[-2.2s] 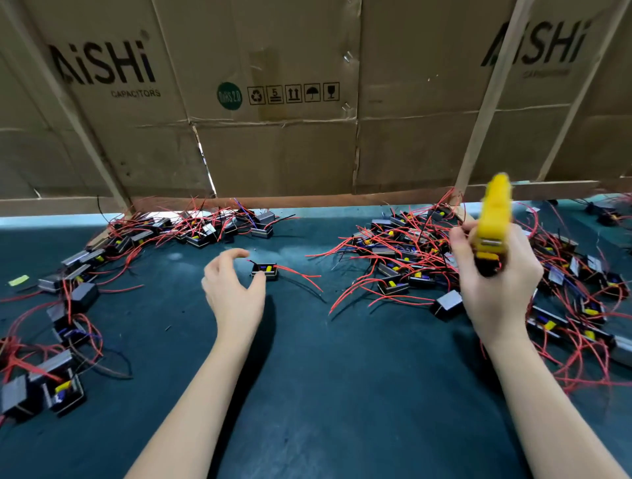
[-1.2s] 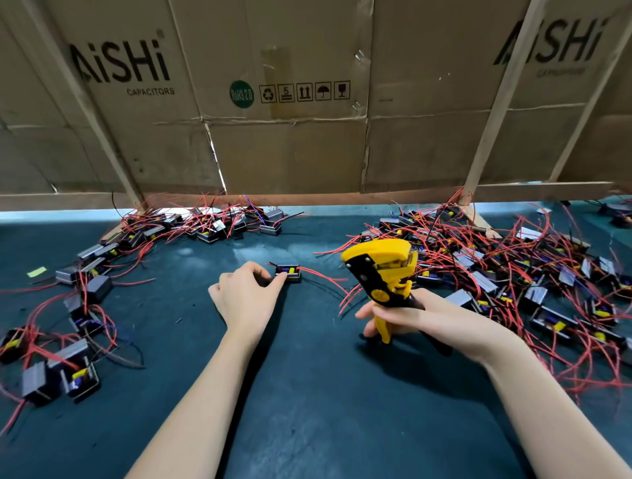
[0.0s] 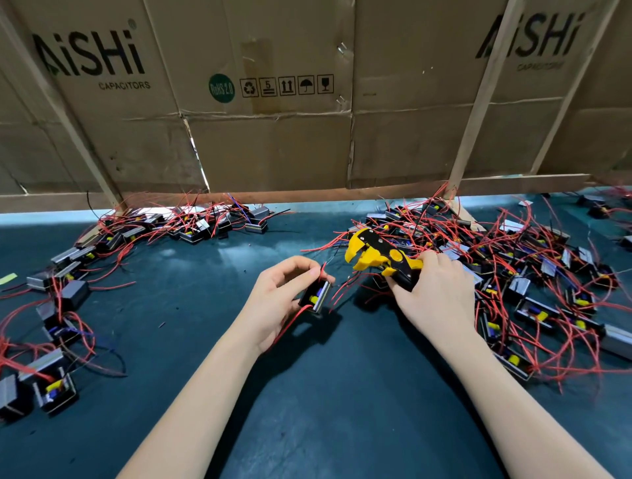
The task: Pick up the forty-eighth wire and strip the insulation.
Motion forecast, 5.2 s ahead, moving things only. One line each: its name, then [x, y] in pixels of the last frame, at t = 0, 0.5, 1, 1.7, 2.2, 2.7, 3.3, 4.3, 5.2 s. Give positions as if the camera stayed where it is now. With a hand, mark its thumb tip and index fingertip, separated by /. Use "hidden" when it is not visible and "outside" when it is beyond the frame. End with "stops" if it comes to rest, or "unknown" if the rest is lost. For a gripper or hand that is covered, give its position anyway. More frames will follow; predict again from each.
yellow and black wire stripper: [387, 259] [372, 260] [371, 263] [374, 268] [383, 260] [377, 263] [374, 267] [391, 257] [383, 257]
small black module with red wires: [316, 295] [322, 300] [326, 301] [327, 305] [326, 310] [328, 312] [329, 315] hidden [370, 280]
left hand: [319, 271]/[321, 275] [326, 274]/[329, 285] [327, 277]/[328, 285] [331, 281]/[330, 290] [335, 290]/[336, 298] [334, 289]/[337, 300] [336, 289]/[339, 302] [321, 278]/[313, 244] [211, 240]/[201, 229]
right hand: [388, 276]/[424, 269] [377, 283]/[415, 267] [376, 282]/[412, 268] [386, 288]/[412, 278] [392, 282]/[422, 265] [392, 289]/[416, 261] [390, 289]/[410, 263] [400, 277]/[424, 258] [397, 281]/[420, 253]

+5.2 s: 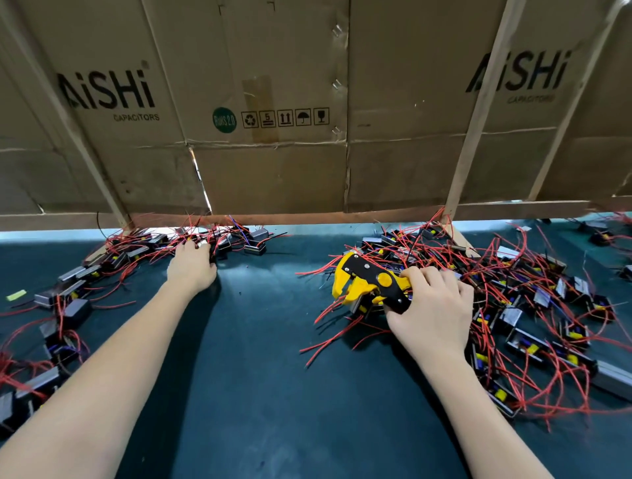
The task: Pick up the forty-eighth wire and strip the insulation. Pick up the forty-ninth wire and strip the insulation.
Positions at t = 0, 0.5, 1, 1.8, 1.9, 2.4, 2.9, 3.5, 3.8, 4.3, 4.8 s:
yellow and black wire stripper: [373, 283] [376, 284] [366, 286] [377, 284] [380, 284] [379, 286] [368, 295] [364, 299] [364, 297] [374, 291] [364, 296]
small black module with red wires: hidden [280, 318] [305, 326] [326, 344] [327, 345] [329, 348] [326, 344] [324, 343] [323, 341] [315, 333] [319, 338]
left hand: [210, 262]/[202, 250] [275, 323]/[281, 310] [304, 311]/[305, 312] [300, 323]/[313, 306] [314, 345]/[325, 317] [333, 334]/[325, 330] [326, 325]/[327, 329] [325, 324]/[324, 336] [323, 322]/[324, 333] [309, 325]/[314, 316] [327, 329]/[325, 326]
right hand: [387, 308]/[409, 281] [386, 308]/[408, 285] [376, 308]/[403, 286] [385, 307]/[410, 285] [386, 305]/[412, 285] [390, 309]/[413, 286] [387, 315]/[405, 285] [377, 317]/[396, 302] [376, 314]/[396, 310] [387, 314]/[408, 288] [383, 318]/[402, 292]

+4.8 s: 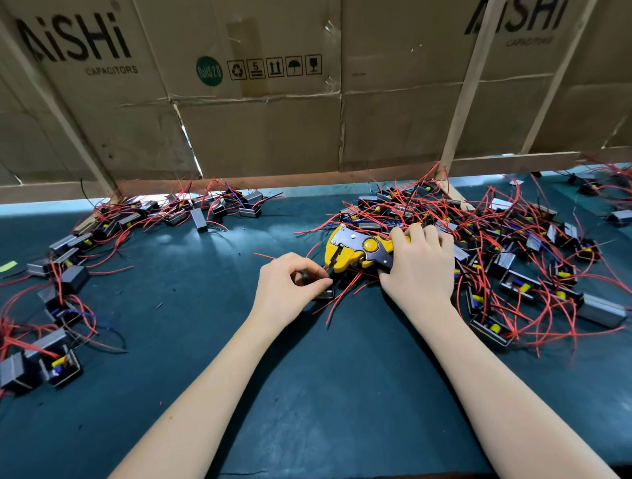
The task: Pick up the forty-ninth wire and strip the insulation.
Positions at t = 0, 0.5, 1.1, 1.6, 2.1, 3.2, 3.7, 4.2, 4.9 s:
yellow and black wire stripper: [363, 250] [362, 247] [362, 249] [356, 255] [366, 249] [361, 252] [374, 240] [389, 226] [381, 226]
small black module with red wires: [322, 289] [318, 291] [318, 293] [319, 296] [320, 298] [322, 298] [323, 286] [362, 262] [362, 262]
left hand: [329, 281]/[327, 278] [326, 276]/[326, 277] [325, 279]/[326, 281] [330, 281]/[324, 283] [329, 280]/[329, 282] [328, 279]/[326, 282] [324, 270]/[327, 269] [236, 225]/[220, 196] [281, 233]/[292, 233]
right hand: [382, 269]/[401, 243] [389, 270]/[403, 239] [382, 268]/[398, 241] [372, 269]/[388, 253] [382, 268]/[400, 243] [379, 268]/[394, 247] [391, 262]/[408, 237] [397, 249]/[416, 229] [391, 249]/[409, 225]

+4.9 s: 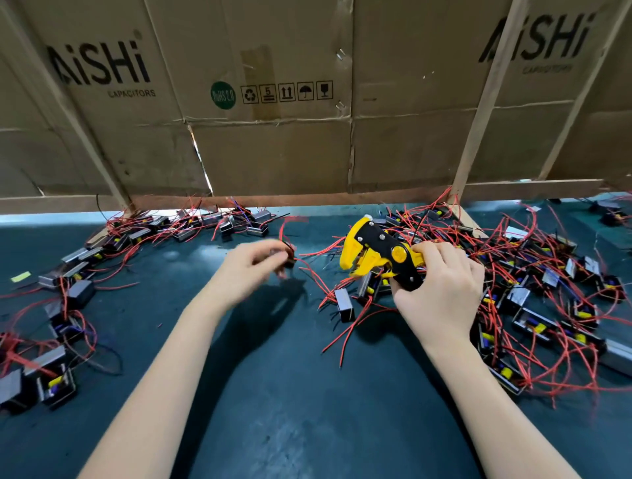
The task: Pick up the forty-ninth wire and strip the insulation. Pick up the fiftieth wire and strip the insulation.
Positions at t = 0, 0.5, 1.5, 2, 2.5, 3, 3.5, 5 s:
yellow and black wire stripper: [387, 255] [363, 272] [386, 256] [386, 261] [366, 270] [366, 272] [378, 268] [377, 267]
small black module with red wires: [286, 259] [268, 287] [287, 319] [299, 327] [301, 329] [299, 331] [302, 333] [304, 338]
left hand: [285, 257]/[295, 257] [286, 288]/[286, 282] [302, 280]/[321, 286] [326, 297]/[325, 308] [327, 294]/[327, 307] [324, 294]/[325, 309] [327, 294]/[331, 311] [337, 294]/[337, 319]
right hand: [396, 279]/[415, 255] [360, 293]/[370, 278] [385, 275]/[408, 267] [395, 286]/[418, 266] [380, 289]/[401, 271] [383, 288]/[402, 276] [391, 286]/[411, 271] [395, 282]/[414, 280]

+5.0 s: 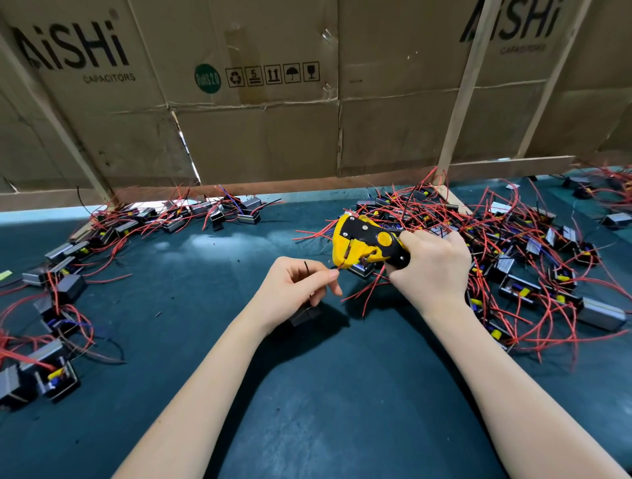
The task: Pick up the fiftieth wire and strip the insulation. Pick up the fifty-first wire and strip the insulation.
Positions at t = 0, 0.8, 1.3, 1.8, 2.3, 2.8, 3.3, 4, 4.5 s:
yellow and black wire stripper: [372, 244] [409, 219] [384, 234] [381, 236] [444, 203] [384, 234] [364, 290] [409, 199] [384, 224]
small black module with red wires: [305, 315] [348, 265] [348, 265] [348, 265] [348, 265] [348, 265] [363, 260] [390, 251] hidden
grey module with red, black and blue wires: [248, 217] [248, 217] [248, 217] [249, 239] [251, 265] [281, 277] [272, 281] [281, 286] [278, 284]
left hand: [336, 271]/[338, 295] [307, 252]/[295, 211] [249, 224]/[246, 201] [249, 224]/[254, 226] [247, 257]/[250, 260] [280, 260]/[281, 262] [272, 262]/[273, 266] [287, 265]/[289, 267] [286, 255]/[286, 265]
right hand: [390, 258]/[408, 254] [409, 243]/[428, 231] [393, 257]/[409, 238] [386, 256]/[406, 241] [428, 211]/[434, 226] [382, 253]/[406, 252] [348, 305]/[373, 334] [385, 201]/[387, 237] [361, 245]/[377, 259]

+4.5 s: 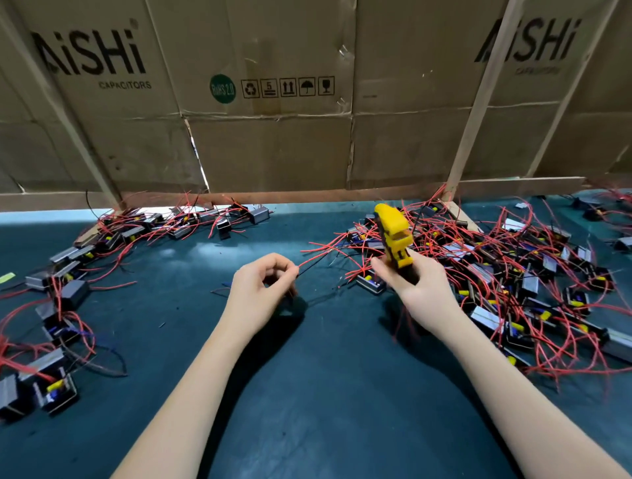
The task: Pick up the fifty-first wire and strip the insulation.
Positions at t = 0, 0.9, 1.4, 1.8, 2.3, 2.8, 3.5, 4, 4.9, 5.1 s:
yellow and black wire stripper: [397, 242] [386, 257] [380, 262] [377, 264] [379, 263] [386, 264] [380, 266] stops
grey module with red, black and blue wires: [287, 299] [296, 321] [304, 328] [304, 331] [304, 332] [296, 326] [298, 327] [300, 335] [303, 330] [302, 330]
left hand: [295, 269]/[296, 280] [324, 291]/[322, 289] [328, 288]/[328, 294] [328, 290]/[327, 296] [338, 306]/[336, 306] [330, 295]/[328, 297] [321, 285]/[333, 273] [310, 296]/[328, 298] [330, 295]/[321, 316] [329, 295]/[322, 316]
right hand: [373, 262]/[390, 277] [386, 273]/[409, 273] [390, 284]/[412, 271] [389, 285]/[406, 280] [387, 283]/[408, 274] [394, 282]/[413, 277] [389, 286]/[406, 276] stops

